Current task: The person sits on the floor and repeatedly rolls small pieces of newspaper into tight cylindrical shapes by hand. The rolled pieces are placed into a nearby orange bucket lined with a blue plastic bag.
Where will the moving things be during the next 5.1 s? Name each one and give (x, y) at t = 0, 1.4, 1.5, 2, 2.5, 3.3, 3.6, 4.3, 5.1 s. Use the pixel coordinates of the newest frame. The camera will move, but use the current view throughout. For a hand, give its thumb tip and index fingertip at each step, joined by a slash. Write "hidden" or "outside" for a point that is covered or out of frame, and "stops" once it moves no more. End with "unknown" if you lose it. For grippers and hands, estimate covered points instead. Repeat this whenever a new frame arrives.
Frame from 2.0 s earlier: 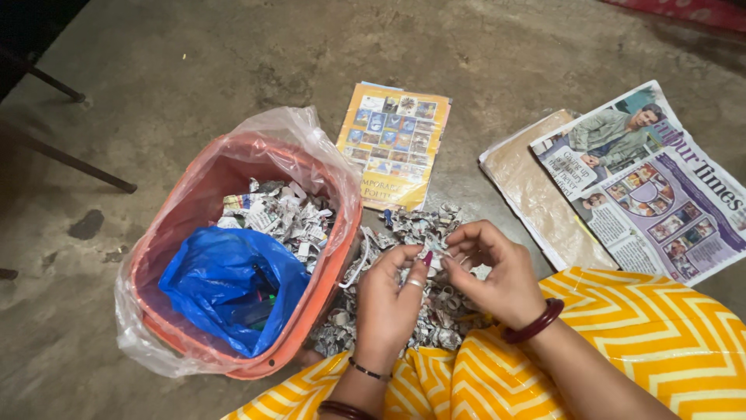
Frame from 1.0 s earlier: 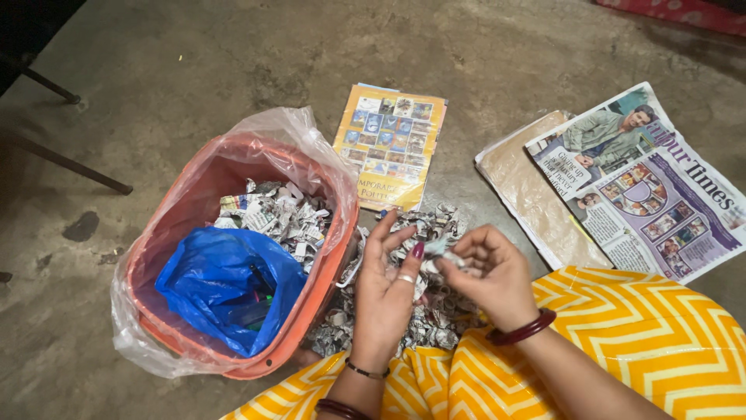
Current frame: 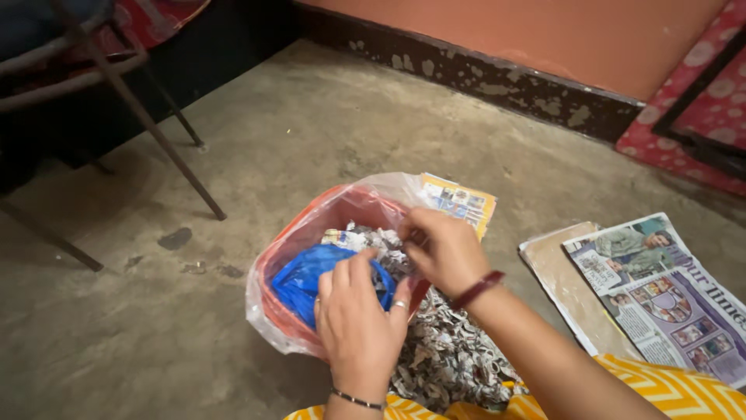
white newspaper strip with bold black letters: hidden hidden (482, 357) (497, 335) (492, 325) (465, 322) (470, 334) (485, 327) (506, 319)
left hand: (406, 284)/(372, 248) (471, 339)/(483, 328) (475, 340)/(483, 327) (485, 333)/(487, 305) (494, 330)/(488, 306) (464, 319)/(480, 311) (463, 314)/(478, 319) (483, 322)/(488, 311) (483, 302)/(481, 285)
right hand: (411, 245)/(407, 235) (493, 383)/(481, 356) (496, 373)/(486, 352) (525, 353)/(523, 323) (508, 340)/(504, 324) (511, 352)/(509, 337) (502, 352)/(502, 343) (512, 316)/(505, 315) (530, 319)/(531, 313)

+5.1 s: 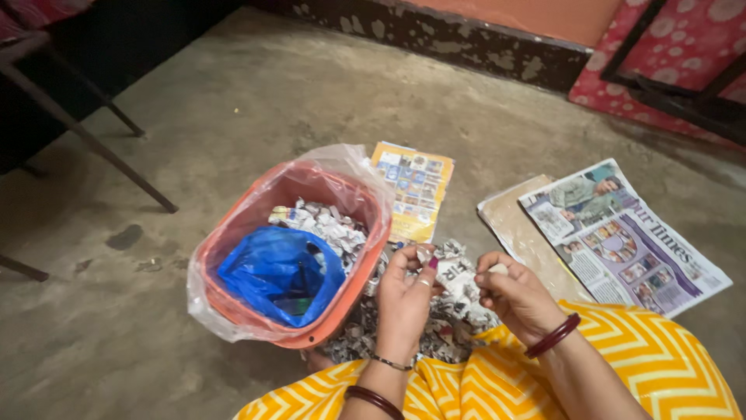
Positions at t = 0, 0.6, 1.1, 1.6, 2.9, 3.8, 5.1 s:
white newspaper strip with bold black letters: (462, 281) (301, 213) stops
crumpled newspaper scrap with colored print: hidden hidden hidden hidden (468, 297) (453, 295) (477, 278)
left hand: (433, 267)/(431, 251) (350, 264)/(363, 229) (386, 245)/(404, 231) (446, 303)/(450, 293) (464, 305)/(461, 301) (454, 296)/(461, 277) (425, 281)/(445, 274)
right hand: (482, 278)/(482, 273) (322, 211)/(322, 183) (441, 239)/(436, 228) (460, 351)/(451, 324) (483, 293)/(478, 294) (473, 293)/(464, 288) (506, 264)/(482, 266)

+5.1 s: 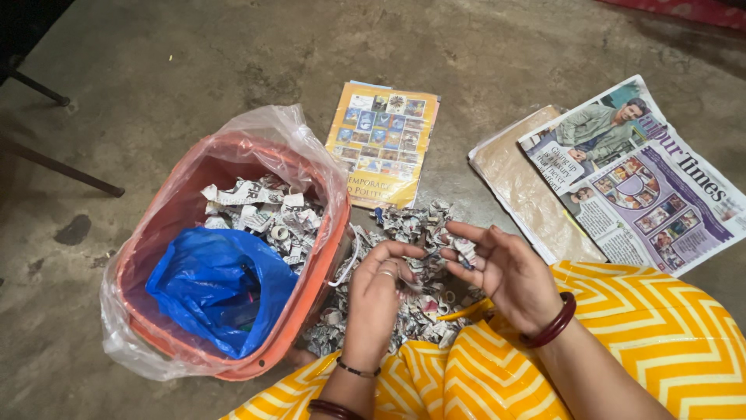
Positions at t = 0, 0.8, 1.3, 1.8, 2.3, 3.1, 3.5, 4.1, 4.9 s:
crumpled newspaper scrap with colored print: (459, 249) (432, 270) (427, 260) (310, 211) hidden hidden hidden hidden hidden
left hand: (396, 261)/(419, 250) (424, 265)/(421, 254) (411, 256)/(421, 224) (361, 240)/(395, 224) (374, 235)/(400, 224) (398, 261)/(405, 242) (415, 289)/(418, 270) (405, 313)/(419, 281) (440, 288)/(447, 268)
right hand: (495, 230)/(466, 234) (463, 255)/(446, 242) (436, 279)/(437, 240) (329, 219)/(319, 189) (292, 224)/(287, 214) (449, 320)/(436, 298) (453, 312)/(450, 300) (459, 295)/(454, 281) (462, 290)/(459, 273)

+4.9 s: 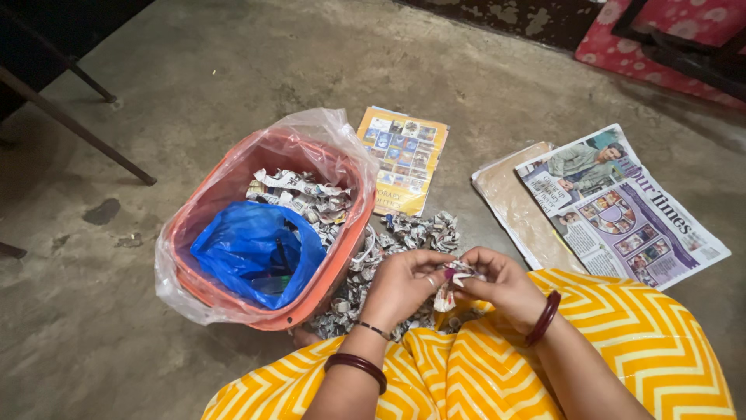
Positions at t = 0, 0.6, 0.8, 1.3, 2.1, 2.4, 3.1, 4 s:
newspaper scrap with reddish print: (450, 282) (461, 259) (455, 264) (432, 247) (446, 253) (445, 245) (408, 236) (311, 183)
left hand: (446, 276)/(452, 261) (448, 265)/(454, 253) (446, 263)/(449, 247) (427, 252)/(431, 233) (434, 257)/(442, 231) (432, 268)/(437, 221) (404, 275)/(370, 188) (292, 260)/(252, 196)
right hand: (463, 284)/(460, 269) (475, 258)/(468, 239) (469, 265)/(463, 252) (488, 255)/(478, 251) (472, 243)/(456, 247) (461, 219)/(439, 223) (395, 229)/(384, 228) (318, 166)/(304, 144)

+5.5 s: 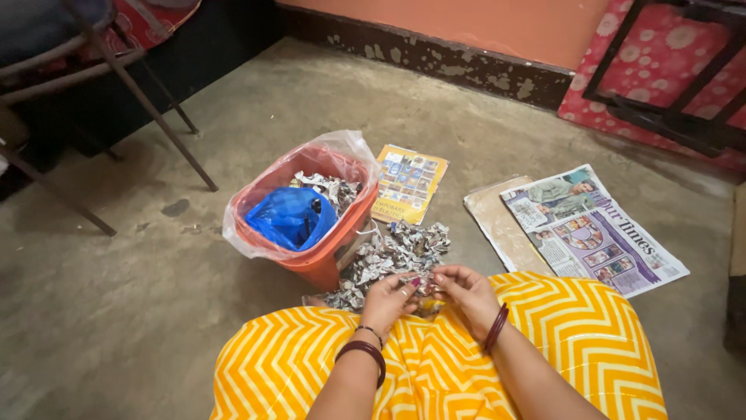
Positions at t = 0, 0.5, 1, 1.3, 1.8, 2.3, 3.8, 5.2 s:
newspaper scrap with dark photo print: (425, 292) (426, 297) (405, 292) (409, 296) (400, 314) (411, 313) (418, 314) (419, 320)
left hand: (413, 286)/(417, 277) (412, 296)/(421, 282) (383, 283)/(383, 265) (390, 286)/(394, 267) (389, 293)/(405, 276) (421, 298)/(419, 291) (416, 292)/(417, 285) (424, 304)/(411, 269)
right hand: (440, 279)/(435, 272) (448, 283)/(443, 284) (442, 283)/(443, 287) (432, 289)/(437, 287) (438, 282)/(439, 274) (436, 286)/(437, 275) (432, 290)/(432, 284) (428, 293)/(424, 292)

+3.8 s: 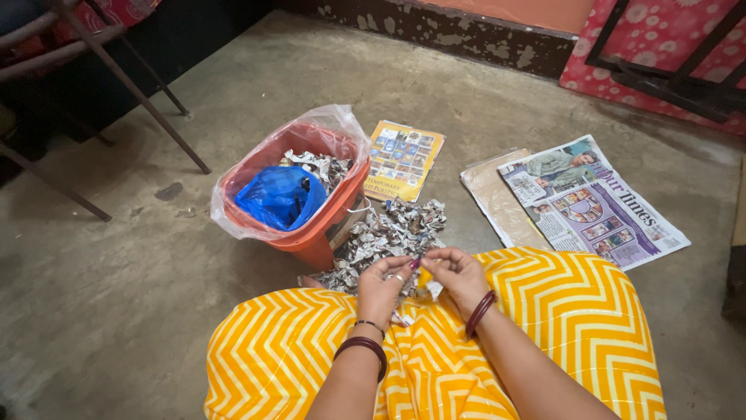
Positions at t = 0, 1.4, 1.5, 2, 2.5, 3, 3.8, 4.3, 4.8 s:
newspaper scrap with dark photo print: (414, 288) (415, 294) (415, 294) (401, 296) (367, 210) hidden hidden hidden hidden
left hand: (411, 266)/(412, 259) (420, 278)/(407, 243) (417, 276)/(406, 243) (390, 260)/(387, 234) (321, 239)/(351, 218) (289, 243)/(318, 221) (329, 236)/(356, 223) (446, 293)/(436, 290) (464, 327)/(443, 336)
right hand: (427, 264)/(428, 258) (424, 267)/(420, 266) (427, 265)/(423, 267) (397, 288)/(401, 277) (364, 209)/(367, 201) (313, 154)/(306, 148) (403, 174)/(406, 169) (431, 263)/(442, 237) (433, 256)/(432, 247)

